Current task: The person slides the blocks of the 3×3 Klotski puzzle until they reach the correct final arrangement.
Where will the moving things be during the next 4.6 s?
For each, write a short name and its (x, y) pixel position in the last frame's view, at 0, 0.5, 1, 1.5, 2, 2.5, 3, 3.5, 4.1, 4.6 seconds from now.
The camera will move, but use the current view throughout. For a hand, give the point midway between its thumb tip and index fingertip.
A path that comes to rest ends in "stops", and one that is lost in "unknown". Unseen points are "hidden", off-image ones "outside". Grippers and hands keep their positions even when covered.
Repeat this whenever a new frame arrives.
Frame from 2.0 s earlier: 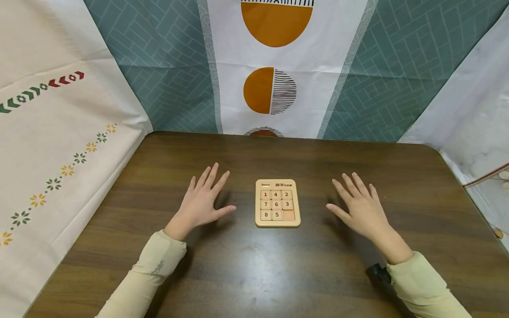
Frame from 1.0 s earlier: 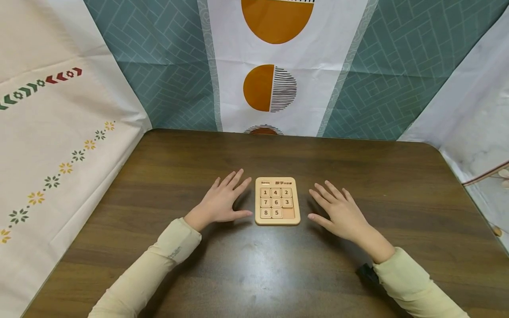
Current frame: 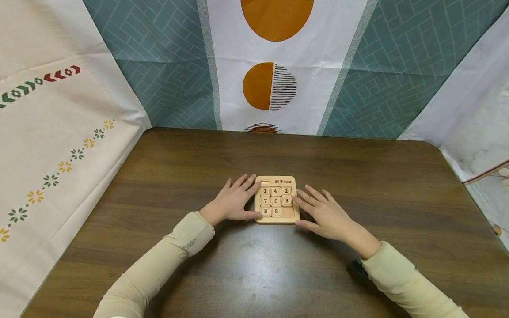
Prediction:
wooden tile numbered 5: (276, 211) (276, 211) (276, 211) (279, 211) (285, 211) (287, 211) hidden hidden hidden hidden

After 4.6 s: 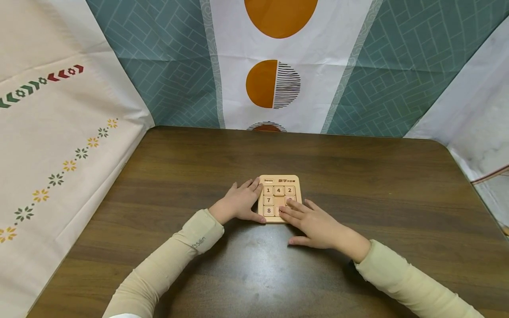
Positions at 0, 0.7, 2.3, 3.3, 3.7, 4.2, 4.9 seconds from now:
wooden tile numbered 2: (289, 190) (289, 190) (289, 190) (290, 191) (286, 191) (280, 191) (279, 191)
wooden tile numbered 4: (279, 190) (279, 190) hidden (280, 200) stops

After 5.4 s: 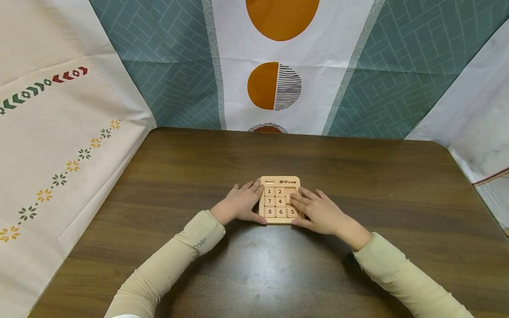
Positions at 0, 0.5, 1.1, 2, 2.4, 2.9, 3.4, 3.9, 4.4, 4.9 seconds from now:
wooden tile numbered 7: (270, 201) (270, 201) (270, 201) (270, 201) (270, 201) (270, 201) (279, 202) stops

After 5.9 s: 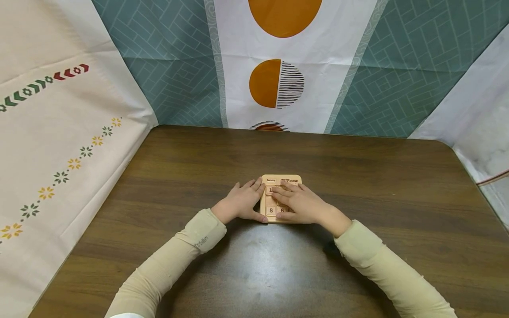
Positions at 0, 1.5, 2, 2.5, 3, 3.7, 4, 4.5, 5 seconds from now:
wooden tile numbered 4: hidden hidden (293, 199) (293, 199) (293, 199) (293, 199) (293, 199) (292, 200) (282, 200)
wooden tile numbered 6: (282, 210) (282, 210) (282, 210) (277, 211) (271, 211) stops
wooden tile numbered 7: (282, 200) (282, 200) (282, 200) (282, 200) (282, 203) (282, 211) stops
wooden tile numbered 8: (271, 210) (271, 199) stops
right hand: (272, 205) (274, 215) (284, 224) unknown

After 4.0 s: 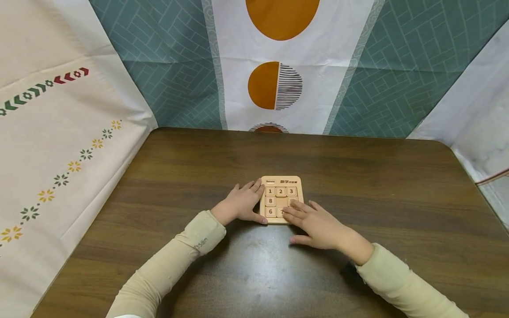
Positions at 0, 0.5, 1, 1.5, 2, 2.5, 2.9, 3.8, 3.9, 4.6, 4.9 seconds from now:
wooden tile numbered 4: (292, 201) (291, 201) (281, 201) stops
wooden tile numbered 5: hidden (292, 212) (292, 212) (293, 212) (292, 203) stops
wooden tile numbered 6: (270, 211) (270, 211) (270, 211) (270, 211) (270, 211) (270, 211) (270, 211) (271, 212) (271, 212) (282, 212) hidden
right hand: (284, 226) (288, 216) (282, 217) (292, 223) (291, 215) (284, 221) (283, 227) (273, 227) (272, 227) (283, 226) (273, 220)

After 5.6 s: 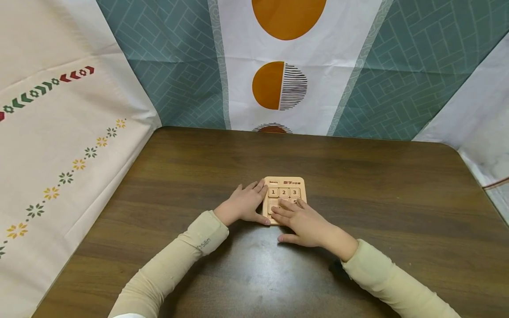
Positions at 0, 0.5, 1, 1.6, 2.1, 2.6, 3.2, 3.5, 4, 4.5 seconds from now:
wooden tile numbered 4: (284, 201) (284, 201) (283, 202) (273, 202) stops
wooden tile numbered 6: hidden hidden (285, 213) (285, 213) (285, 213) (285, 204) stops
right hand: (272, 228) (274, 225) (283, 214) (273, 215) (283, 227) (282, 217) (295, 221) (298, 225) (298, 226) (291, 227)

